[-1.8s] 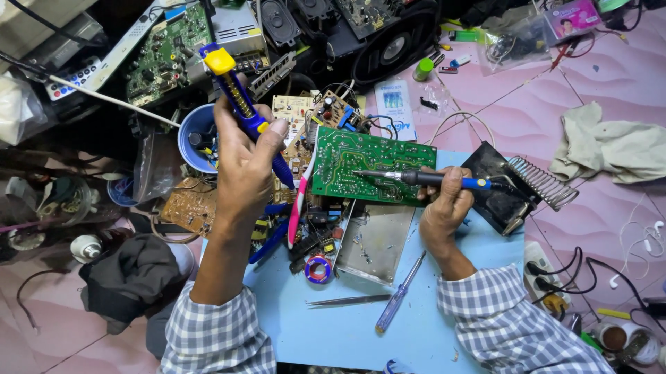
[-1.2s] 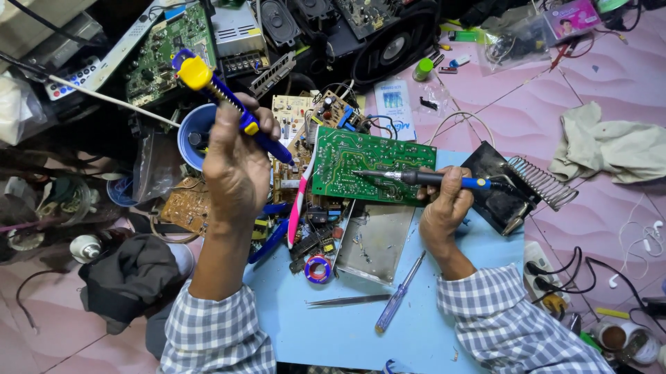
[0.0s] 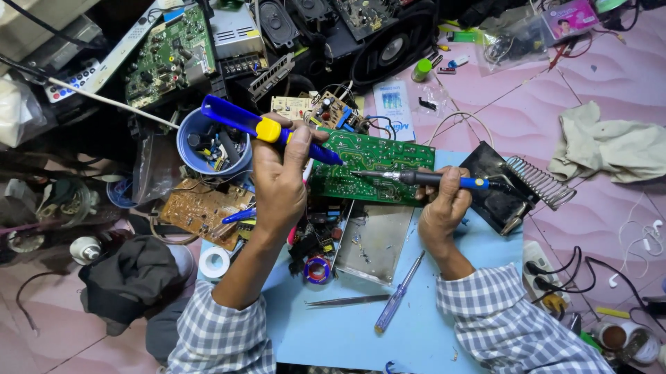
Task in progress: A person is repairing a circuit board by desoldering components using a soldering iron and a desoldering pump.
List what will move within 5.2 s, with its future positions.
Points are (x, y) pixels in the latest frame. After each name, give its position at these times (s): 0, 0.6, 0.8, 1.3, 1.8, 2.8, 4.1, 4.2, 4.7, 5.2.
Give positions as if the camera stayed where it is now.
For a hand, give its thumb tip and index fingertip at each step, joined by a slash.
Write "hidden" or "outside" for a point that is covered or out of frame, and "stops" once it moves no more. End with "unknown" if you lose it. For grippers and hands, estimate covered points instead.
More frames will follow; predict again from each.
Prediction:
blue and yellow desoldering pump: (271, 131) (289, 136) (291, 137) (299, 141) (323, 154) (229, 128) (297, 125) (270, 116) (270, 139) (282, 144)
left hand: (301, 131)/(290, 122) (317, 137)/(309, 131) (320, 138)/(312, 132) (329, 143)/(319, 137) (352, 156)/(342, 149) (226, 128)/(247, 131) (319, 155)/(298, 128) (300, 137)/(281, 119) (292, 129)/(285, 124) (306, 136)/(299, 132)
right hand: (458, 175)/(439, 183) (457, 173)/(435, 180) (456, 169)/(431, 174) (455, 171)/(434, 177) (456, 171)/(437, 177) (454, 183)/(454, 186) (454, 174)/(433, 183) stops

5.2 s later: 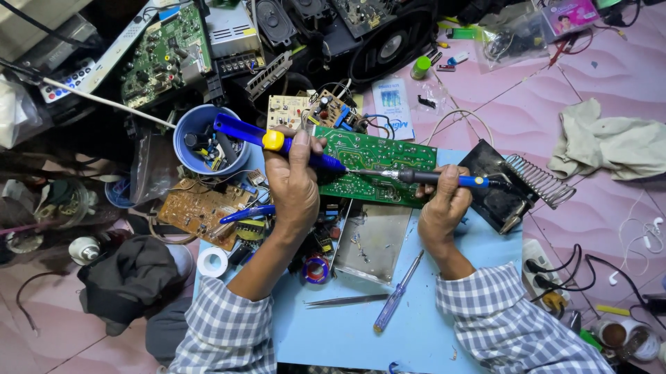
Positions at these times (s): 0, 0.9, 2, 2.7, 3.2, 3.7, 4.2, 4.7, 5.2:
blue and yellow desoldering pump: (279, 143) (289, 148) (222, 127) (312, 143) stops
left hand: (303, 135)/(296, 131) (320, 141)/(311, 141) (242, 123)/(244, 105) (327, 168)/(308, 150) (325, 165)/(308, 149) (325, 166)/(308, 150) (326, 166)/(309, 149) (323, 164)/(308, 146) (317, 171)/(306, 145)

